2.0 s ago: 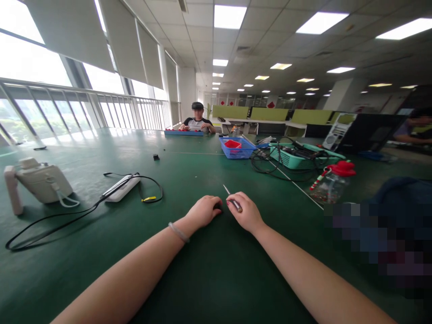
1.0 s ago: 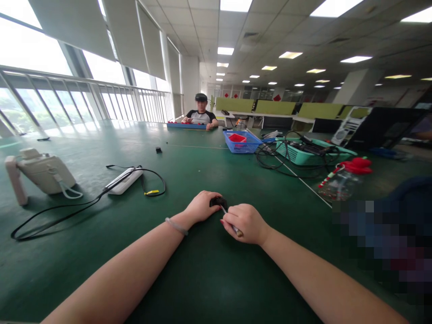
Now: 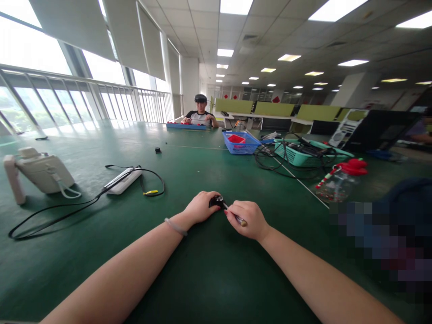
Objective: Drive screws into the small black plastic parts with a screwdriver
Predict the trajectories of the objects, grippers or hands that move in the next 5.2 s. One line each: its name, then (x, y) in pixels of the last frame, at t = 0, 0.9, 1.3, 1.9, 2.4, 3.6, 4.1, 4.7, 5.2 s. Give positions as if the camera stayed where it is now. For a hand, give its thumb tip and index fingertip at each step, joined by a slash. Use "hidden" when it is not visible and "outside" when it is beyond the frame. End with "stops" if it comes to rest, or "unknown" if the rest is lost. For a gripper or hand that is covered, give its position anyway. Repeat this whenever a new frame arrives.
small screwdriver: (235, 215) (242, 198) (244, 199) (242, 203) (240, 204) (240, 204) (240, 204) (239, 208) (230, 227)
small black and metal insert: (220, 199) hidden hidden hidden hidden (222, 192) (233, 193) stops
right hand: (228, 211)/(231, 218) (242, 188)/(240, 199) (243, 188)/(241, 199) (239, 193)/(239, 207) (236, 199)/(235, 209) (235, 200)/(234, 208) (236, 195)/(237, 208) (234, 199)/(236, 213) (221, 220)/(227, 228)

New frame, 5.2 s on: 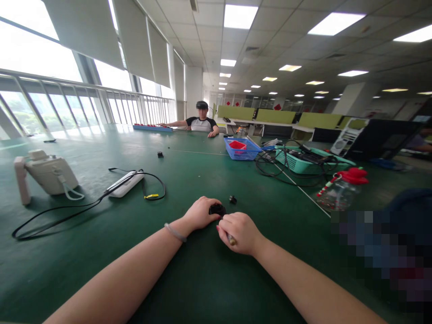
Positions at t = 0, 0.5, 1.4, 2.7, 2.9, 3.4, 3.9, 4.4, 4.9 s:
small screwdriver: (228, 234) (234, 219) (250, 197) (254, 200) stops
black plastic housing: (217, 211) (217, 211) (219, 210) (221, 215) (222, 218) (183, 232) (114, 221) (111, 220) (115, 219)
small black and metal insert: (233, 200) (233, 200) (233, 200) (227, 213) hidden hidden hidden hidden hidden
left hand: (218, 216)/(221, 205) (220, 218)/(222, 205) (207, 202)/(212, 196) (229, 223)/(232, 209) (230, 226)/(234, 218) (191, 235)/(198, 231) (127, 226)/(123, 224) (124, 223)/(124, 220) (123, 221)/(128, 210)
right hand: (220, 227)/(226, 235) (226, 214)/(230, 226) (247, 193)/(246, 199) (259, 189)/(256, 200) (261, 187)/(256, 199) (260, 188)/(255, 199) stops

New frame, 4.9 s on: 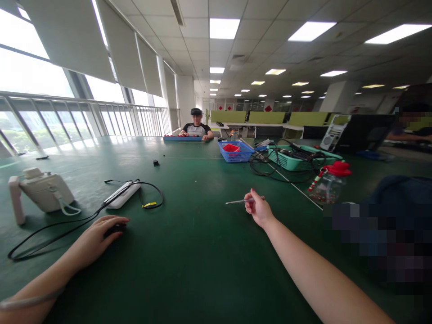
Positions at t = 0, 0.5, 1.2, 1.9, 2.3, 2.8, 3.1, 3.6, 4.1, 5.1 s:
black plastic housing: (113, 230) (108, 230) (108, 229) (110, 229) (110, 229) (112, 226) (106, 227) (108, 224) (110, 223) (107, 225)
left hand: (122, 232)/(126, 220) (108, 221)/(108, 211) (104, 220)/(105, 215) (102, 226)/(103, 220) (101, 228)/(100, 221) (120, 226)/(122, 218) (114, 226)/(115, 217) stops

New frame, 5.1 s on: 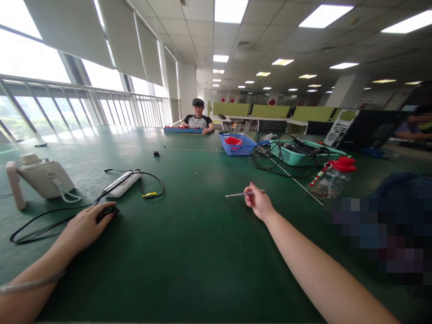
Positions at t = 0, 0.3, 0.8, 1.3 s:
black plastic housing: (107, 212) (104, 212) (104, 214) (189, 203)
left hand: (113, 214)/(114, 203) (111, 212)/(110, 204) (111, 213)/(105, 205) (189, 204)/(197, 187)
right hand: (250, 183)/(246, 193) (250, 183)/(247, 193) (250, 183)/(246, 193) (234, 194)/(234, 197)

